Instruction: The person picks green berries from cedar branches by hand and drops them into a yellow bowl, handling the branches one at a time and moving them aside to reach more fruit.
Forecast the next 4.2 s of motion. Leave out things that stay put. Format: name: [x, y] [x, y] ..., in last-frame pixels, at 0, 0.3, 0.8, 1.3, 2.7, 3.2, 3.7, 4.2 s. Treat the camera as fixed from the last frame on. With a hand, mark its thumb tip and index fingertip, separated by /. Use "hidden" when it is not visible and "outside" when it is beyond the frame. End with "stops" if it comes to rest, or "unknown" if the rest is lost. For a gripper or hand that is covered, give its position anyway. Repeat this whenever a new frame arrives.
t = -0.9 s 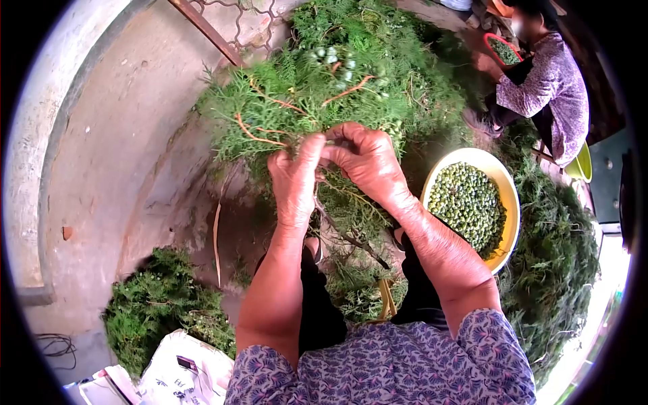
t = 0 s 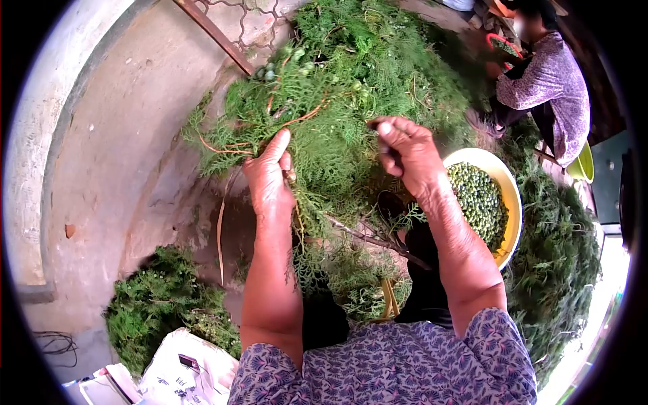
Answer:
cedar branch with green berries: [278, 127] [295, 124] [289, 127] [295, 135] [338, 316] [343, 313] [351, 305] [350, 303]
left hand: [284, 130]/[279, 140] [280, 128]/[280, 147] [273, 129]/[272, 140] [290, 139]/[282, 146] [357, 333]/[357, 322] [357, 390]/[348, 389] [349, 305]/[347, 297] [360, 302]/[360, 295]
right hand: [382, 126]/[378, 130] [363, 153]/[355, 143] [369, 135]/[354, 136] [380, 135]/[380, 130] [396, 335]/[390, 325] [350, 310]/[360, 324] [352, 319]/[350, 314] [385, 304]/[381, 297]

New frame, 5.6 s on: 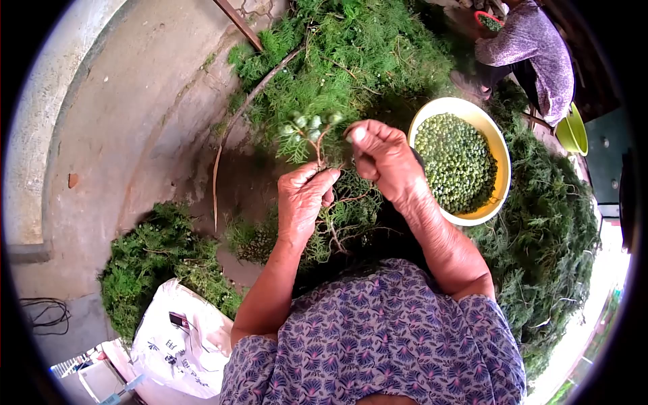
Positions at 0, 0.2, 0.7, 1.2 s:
left hand: [337, 172]/[338, 174] [332, 171]/[334, 175] [326, 163]/[329, 159] [318, 146]/[318, 140]
right hand: [356, 132]/[350, 136] [426, 113]/[415, 118] [480, 128]/[479, 118] [365, 118]/[358, 111]

